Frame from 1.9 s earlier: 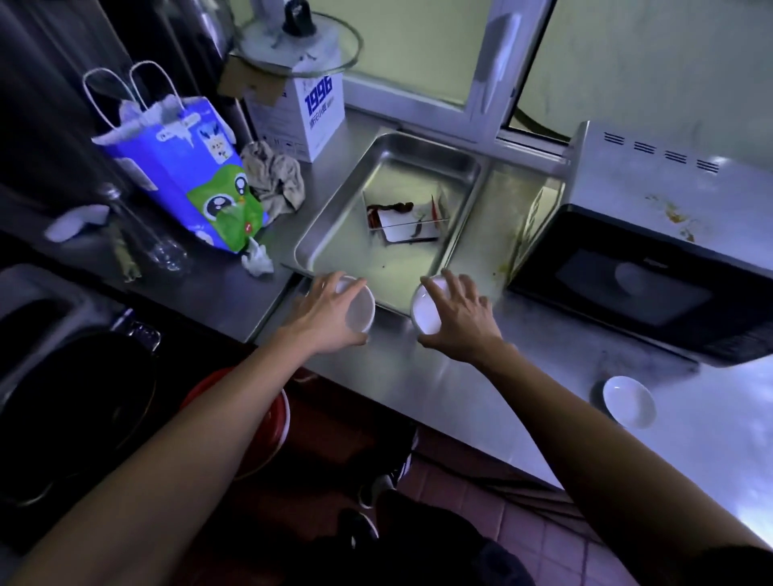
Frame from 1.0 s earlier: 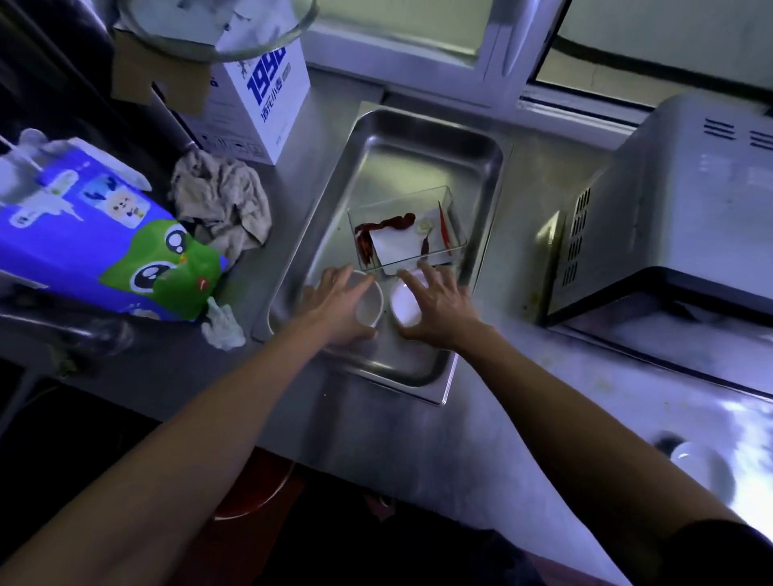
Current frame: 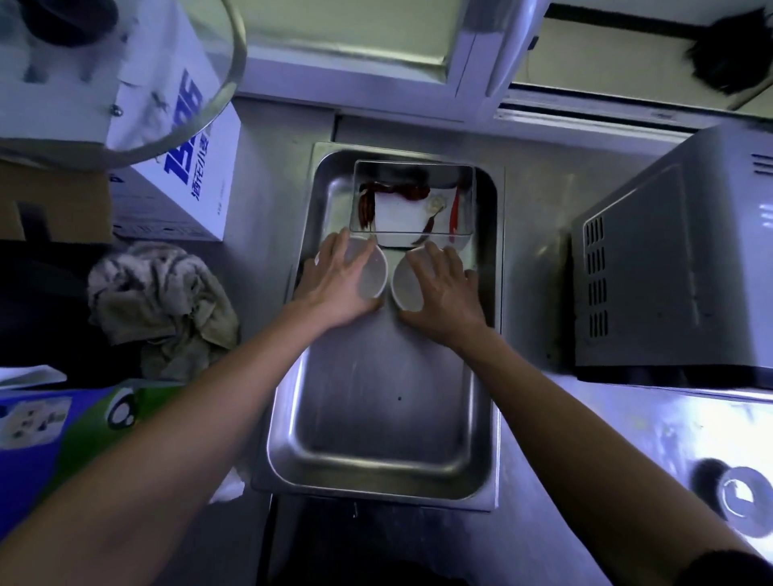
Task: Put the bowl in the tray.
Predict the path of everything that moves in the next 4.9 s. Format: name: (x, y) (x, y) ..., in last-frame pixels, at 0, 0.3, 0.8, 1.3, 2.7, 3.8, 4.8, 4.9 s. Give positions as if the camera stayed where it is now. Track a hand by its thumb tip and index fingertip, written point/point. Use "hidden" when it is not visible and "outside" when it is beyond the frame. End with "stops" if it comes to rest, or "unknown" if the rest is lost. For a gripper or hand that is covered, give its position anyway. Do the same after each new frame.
white bowl: (356, 268) (357, 278) (347, 282) stops
left hand: (381, 302)/(371, 236) (378, 313)/(374, 249) (387, 334)/(384, 298) (480, 393)/(484, 359) outside outside outside outside
right hand: (394, 309)/(414, 255) (397, 314)/(415, 259) (425, 338)/(435, 299) (538, 426)/(550, 391) outside outside outside outside

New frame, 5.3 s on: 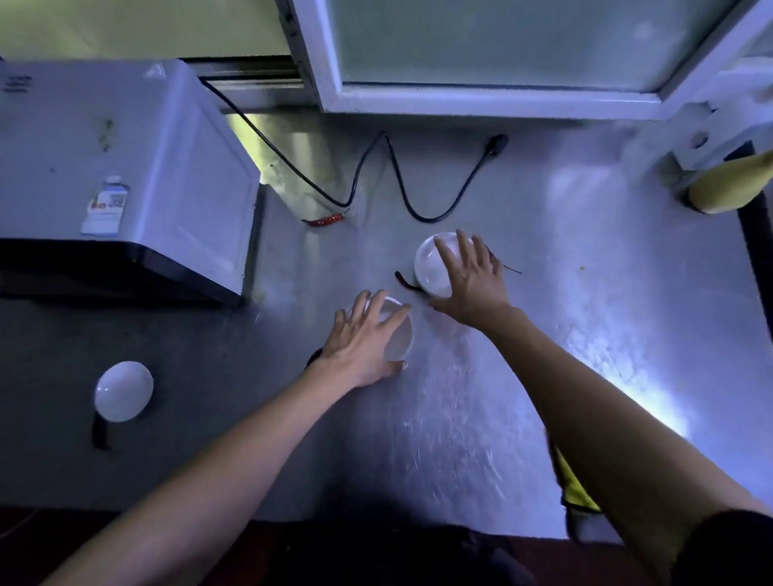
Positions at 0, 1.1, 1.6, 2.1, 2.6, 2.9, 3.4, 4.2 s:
white bowl: (382, 330) (250, 397) (16, 584) outside outside outside outside outside
white bowl: (444, 265) (331, 340) (94, 504) outside outside outside outside outside
left hand: (405, 365)/(405, 302) (281, 433)/(251, 370) outside outside outside outside outside outside
right hand: (431, 304)/(442, 243) (322, 389)/(301, 323) (96, 567)/(34, 508) outside outside outside outside outside

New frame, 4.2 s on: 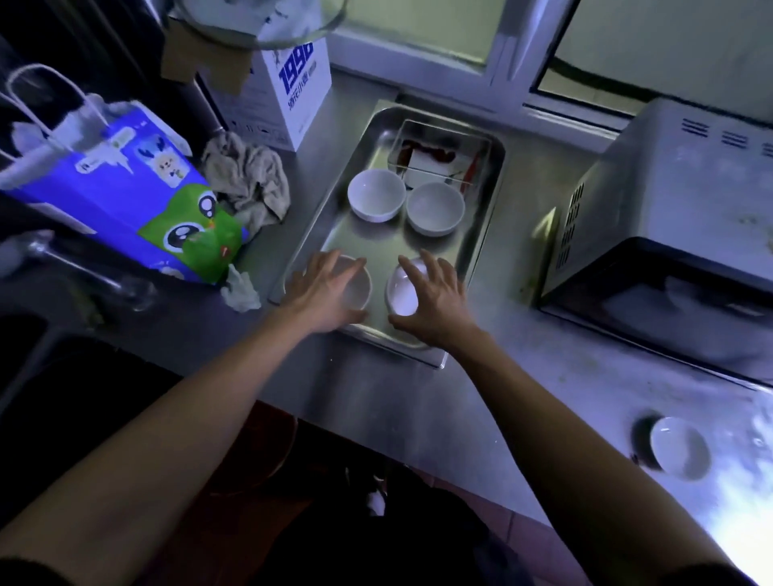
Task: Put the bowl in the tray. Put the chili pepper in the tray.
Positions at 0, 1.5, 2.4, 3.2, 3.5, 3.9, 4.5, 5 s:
white bowl: (344, 285) (364, 232) (355, 234) stops
white bowl: (414, 286) (418, 253) stops
dried red chili pepper: (636, 460) (636, 460) (636, 460) (636, 460) (636, 460) (636, 460) (662, 513) outside
left hand: (367, 316)/(362, 256) (378, 257)/(386, 217) (397, 251)/(405, 229) (645, 466)/(662, 444) (685, 510)/(711, 483) (677, 498)/(691, 501) (652, 494)/(657, 504) outside
right hand: (392, 318)/(405, 257) (388, 264)/(415, 232) (426, 266)/(446, 243) (699, 547)/(715, 532) outside outside/(761, 577) (758, 512)/(755, 494) outside

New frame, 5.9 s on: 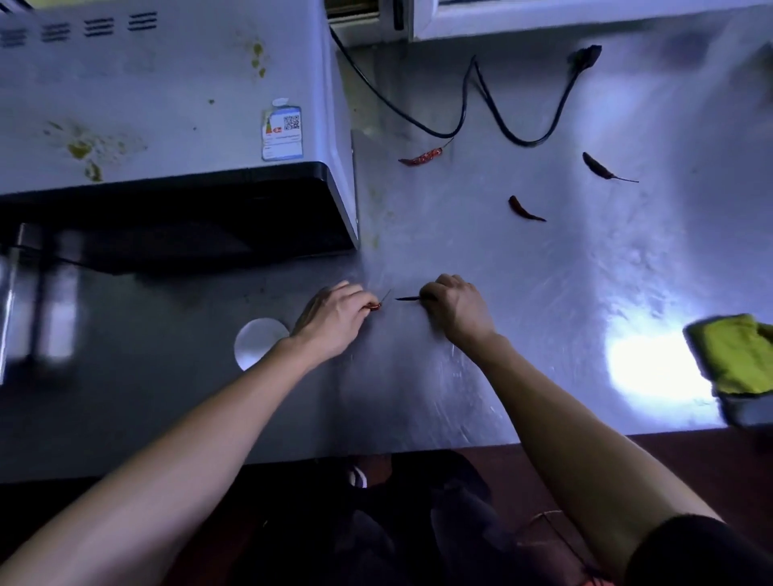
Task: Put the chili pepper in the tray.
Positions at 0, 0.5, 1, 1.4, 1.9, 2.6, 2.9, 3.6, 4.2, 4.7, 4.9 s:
dried red chili pepper: (372, 306) (234, 366) outside outside outside outside outside outside outside stops
thin dried red chili pepper: (412, 298) (304, 335) (94, 464) (8, 493) outside outside outside outside outside outside outside
left hand: (363, 309)/(371, 305) (228, 374)/(237, 365) (1, 566)/(4, 552) outside outside outside outside outside outside outside outside
right hand: (430, 300)/(428, 298) (313, 339)/(310, 335) (89, 480)/(88, 475) outside outside outside outside outside outside outside outside

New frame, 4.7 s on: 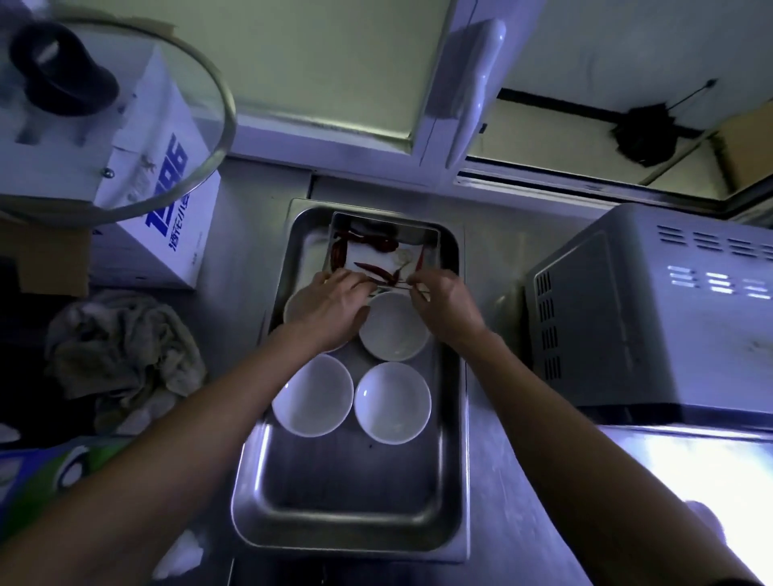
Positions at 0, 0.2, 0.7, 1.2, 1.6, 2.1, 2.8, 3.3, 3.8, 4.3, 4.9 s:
left hand: (364, 310)/(370, 287) (390, 324)/(396, 298) (493, 406)/(497, 376) outside/(684, 570) outside outside outside outside outside outside outside
right hand: (414, 292)/(411, 284) (435, 325)/(432, 311) (524, 442)/(522, 420) outside outside outside outside outside outside outside outside

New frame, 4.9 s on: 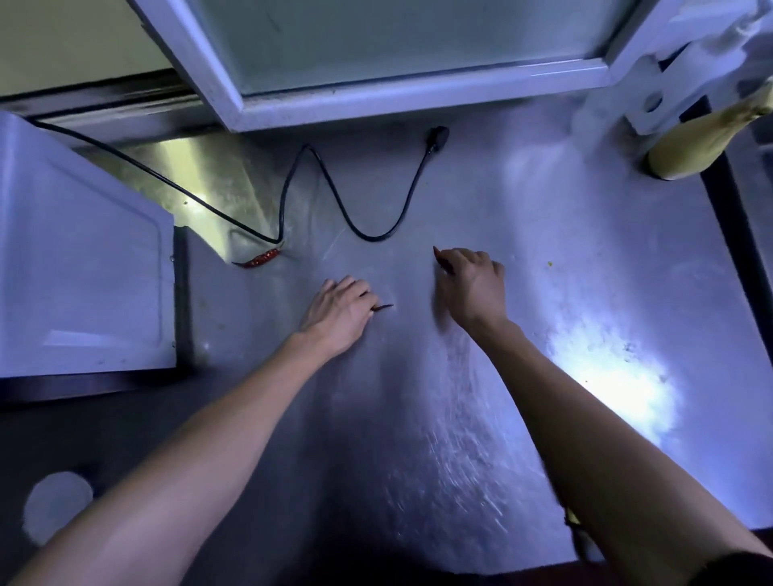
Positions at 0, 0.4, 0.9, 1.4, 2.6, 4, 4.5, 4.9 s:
curved dark red chili pepper: (378, 308) (370, 302) (310, 359) (147, 530) outside outside outside outside
red chili pepper with long stem: (443, 261) (428, 261) (363, 325) (204, 483) outside outside outside outside
left hand: (368, 314)/(370, 307) (358, 307)/(361, 304) (297, 372)/(306, 366) (124, 562)/(138, 549) outside outside outside outside
right hand: (450, 265)/(443, 257) (435, 257)/(439, 264) (377, 328)/(373, 327) (202, 498)/(206, 488) outside outside outside outside

